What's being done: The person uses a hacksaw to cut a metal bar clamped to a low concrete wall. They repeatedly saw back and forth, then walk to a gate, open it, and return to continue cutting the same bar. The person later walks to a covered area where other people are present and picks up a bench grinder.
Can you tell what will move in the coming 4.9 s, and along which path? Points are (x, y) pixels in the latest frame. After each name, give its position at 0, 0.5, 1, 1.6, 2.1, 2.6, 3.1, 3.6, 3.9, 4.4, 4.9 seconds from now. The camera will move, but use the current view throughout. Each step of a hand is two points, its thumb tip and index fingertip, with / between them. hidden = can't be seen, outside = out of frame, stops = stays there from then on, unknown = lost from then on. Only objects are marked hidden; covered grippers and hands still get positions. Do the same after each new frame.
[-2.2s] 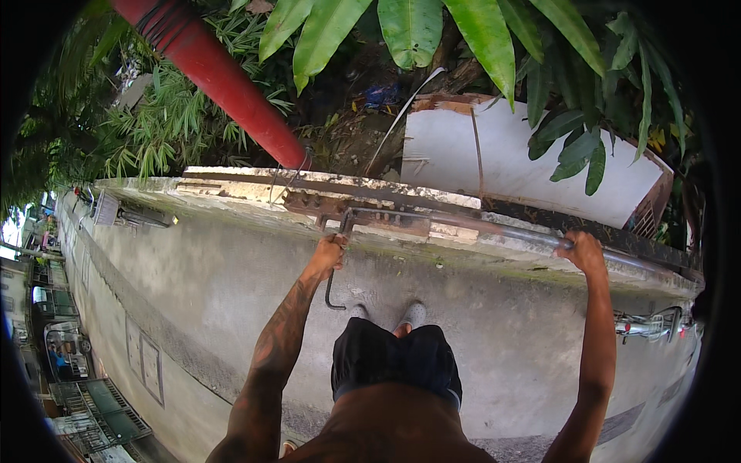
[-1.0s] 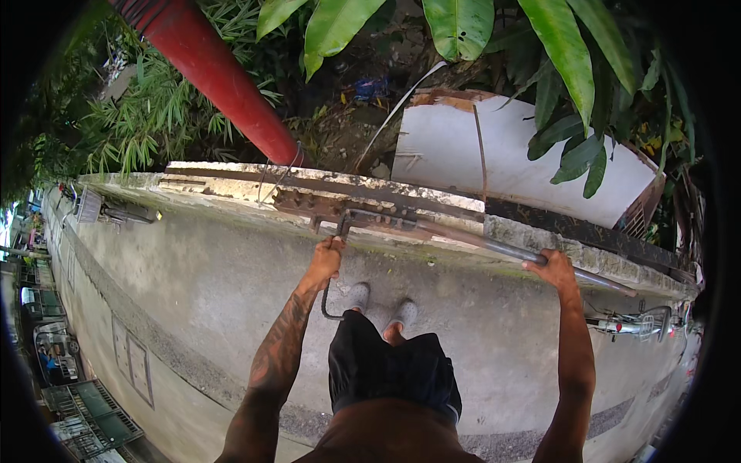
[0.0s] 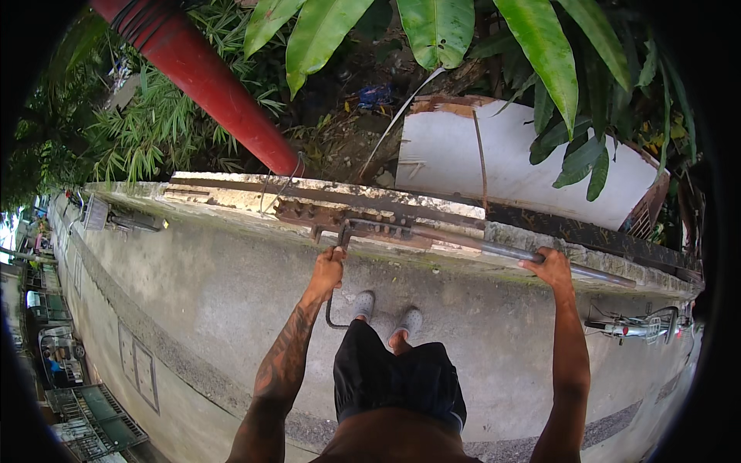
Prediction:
long metal pipe: (513, 252) (513, 253) (510, 254) (515, 253) (516, 258) (515, 258) (516, 257) (522, 239) (521, 238) (516, 246) (516, 245)
bent steel rebar: (339, 244) (340, 244) (340, 244) (336, 240) (367, 249) (347, 246) (350, 245) (346, 237) (351, 236) (344, 240) (350, 238)
left hand: (339, 248)/(344, 258) (339, 249)/(346, 258) (340, 248)/(345, 257) (336, 245)/(344, 256) (368, 254)/(372, 263) (348, 248)/(353, 258) (350, 245)/(357, 256) (352, 239)/(357, 251) (352, 238)/(358, 250) (350, 239)/(356, 254) (349, 235)/(356, 257)
right hand: (520, 266)/(538, 257) (518, 266)/(537, 256) (514, 268)/(532, 258) (520, 269)/(538, 259) (522, 271)/(542, 259) (518, 272)/(539, 259) (523, 268)/(541, 259) (526, 252)/(545, 240) (524, 251)/(542, 239) (519, 255)/(536, 246) (517, 255)/(537, 247)

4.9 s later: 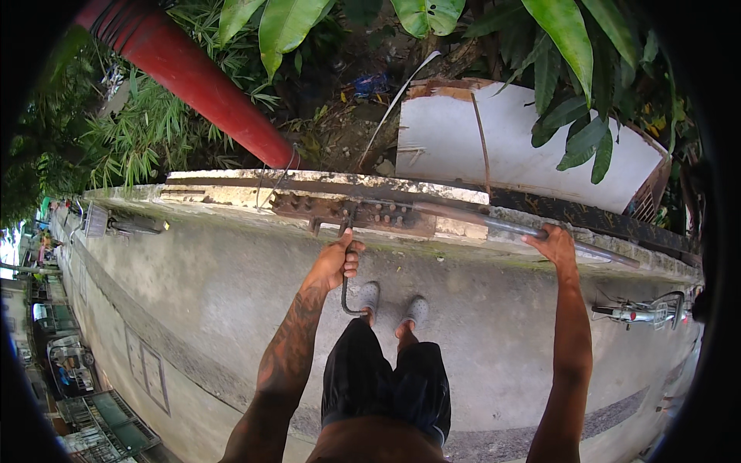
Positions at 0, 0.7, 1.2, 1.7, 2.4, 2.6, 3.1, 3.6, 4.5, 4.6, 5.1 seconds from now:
long metal pipe: (521, 229) (523, 222) (520, 235) (521, 244) (463, 326) (467, 332) (483, 309) (480, 307) (478, 323) (477, 323) (507, 301)
left hand: (347, 227)/(355, 249) (347, 229)/(343, 257) (347, 228)/(345, 257) (347, 224)/(348, 251) (342, 216)/(344, 238) (350, 217)/(350, 240) (350, 234)/(354, 256) (346, 237)/(351, 258) (346, 229)/(349, 250) (347, 228)/(349, 248) (351, 230)/(359, 251)
right hand: (523, 239)/(543, 231) (523, 234)/(544, 222) (518, 245)/(540, 243) (515, 253)/(540, 255) (451, 341)/(464, 349) (454, 340)/(470, 351) (480, 326)/(494, 338) (484, 336)/(496, 340) (489, 366)/(500, 382) (485, 367)/(495, 384) (519, 340)/(533, 354)

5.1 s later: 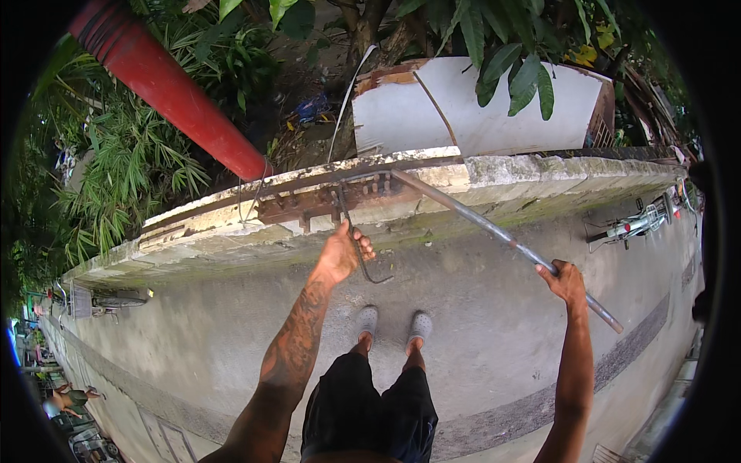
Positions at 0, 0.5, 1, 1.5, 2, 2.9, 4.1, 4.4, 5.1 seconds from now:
long metal pipe: (509, 240) (504, 242) (505, 255) (511, 268) (506, 238) (499, 266) (495, 282) (489, 295) (437, 348)
bent steel rebar: (346, 215) (340, 214) (344, 209) (343, 206) (337, 197) (344, 228) (341, 223) (340, 221) (345, 214)
left hand: (341, 217)/(354, 233) (337, 215)/(348, 234) (343, 209)/(353, 225) (340, 208)/(347, 224) (336, 199)/(347, 217) (343, 231)/(353, 249) (339, 224)/(347, 242) (338, 222)/(347, 241) (347, 213)/(355, 232)
right hand: (537, 269)/(555, 279) (532, 272)/(550, 282) (525, 295)/(543, 310) (526, 307)/(544, 327) (532, 274)/(551, 286) (528, 301)/(545, 310) (515, 314)/(531, 332) (503, 328)/(517, 349) (442, 373)/(437, 398)

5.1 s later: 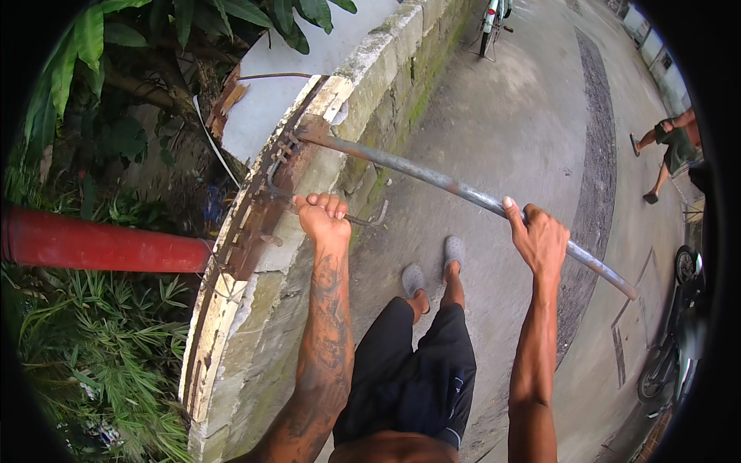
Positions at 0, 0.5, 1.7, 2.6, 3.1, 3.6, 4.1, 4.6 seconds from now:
long metal pipe: (475, 197) (466, 228) (453, 185) (442, 159) (443, 178) (384, 87) (431, 171) (447, 183)
bent steel rebar: (291, 197) (292, 193) (312, 206) (314, 203) (293, 192) (141, 84) (280, 169) (309, 194)
left hand: (292, 196)/(312, 199) (295, 191)/(315, 195) (317, 211)/(347, 211) (317, 208)/(346, 207) (294, 200)/(327, 201) (139, 99)/(200, 102) (281, 178)/(321, 196) (309, 202)/(346, 214)
right hand: (504, 204)/(528, 232) (500, 248)/(519, 272) (524, 213)/(539, 213) (532, 168)/(536, 172) (523, 215)/(538, 216) (463, 160)/(478, 169) (512, 220)/(526, 240) (521, 212)/(538, 229)

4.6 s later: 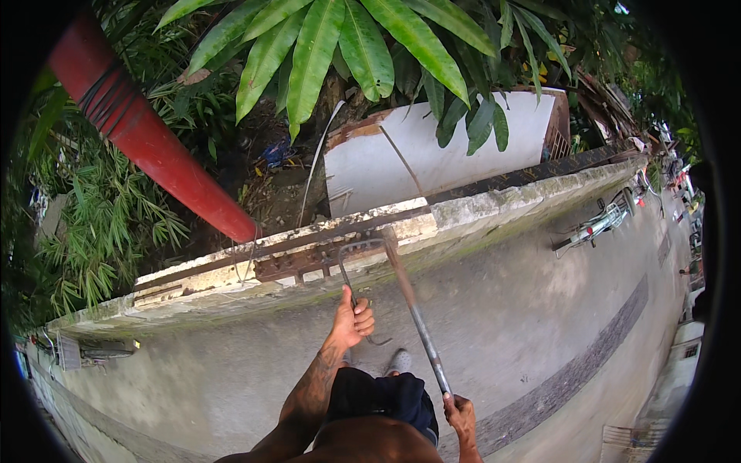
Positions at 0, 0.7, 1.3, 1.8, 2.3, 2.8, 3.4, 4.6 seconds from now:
long metal pipe: (426, 339) (438, 330) (441, 324) (437, 321) (425, 342) (436, 341) (419, 353) (433, 361)
left hand: (342, 284)/(355, 313) (351, 286)/(367, 311) (349, 289)/(366, 314) (349, 287)/(365, 312) (341, 287)/(352, 314) (336, 291)/(351, 316) (329, 286)/(340, 313) (336, 275)/(345, 303)
right hand: (445, 395)/(446, 410) (461, 376)/(462, 395) (471, 363)/(479, 380) (470, 363)/(479, 379) (445, 390)/(450, 409) (458, 375)/(468, 388) (432, 399)/(444, 413) (439, 379)/(444, 405)

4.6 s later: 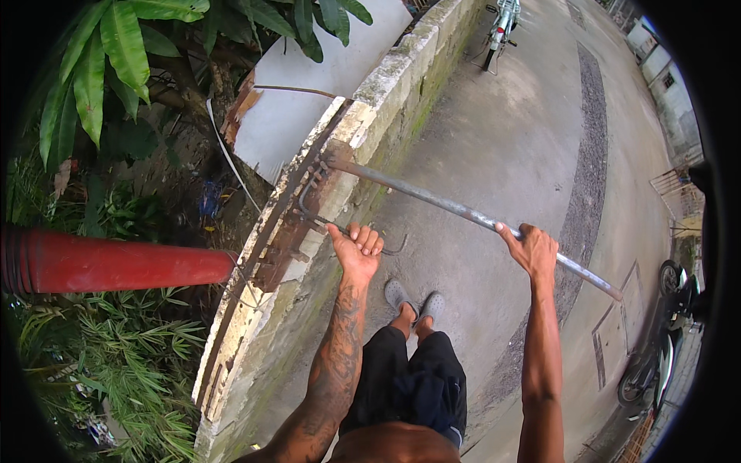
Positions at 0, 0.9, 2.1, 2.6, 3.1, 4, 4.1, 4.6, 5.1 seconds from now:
long metal pipe: (477, 216) (485, 253) (457, 355) (553, 350) (645, 266) (639, 234) (645, 224) (680, 203) (692, 209)
bent steel rebar: (324, 222) (319, 215) hidden hidden (665, 233) (638, 225) (644, 217) (684, 205) (696, 213)
left hand: (325, 224)/(354, 238) (319, 213)/(347, 230) (589, 155)/(576, 216) (652, 167)/(645, 196) (631, 157)/(626, 159) (635, 116)/(631, 115) (663, 124)/(661, 123) unknown
right hand: (497, 226)/(523, 246) (506, 248)/(505, 264) (480, 270)/(492, 274) (595, 280)/(589, 291) (638, 253)/(635, 259) (627, 216)/(624, 221) (636, 209)/(632, 213) (677, 193)/(674, 198) (691, 205)/(690, 206)

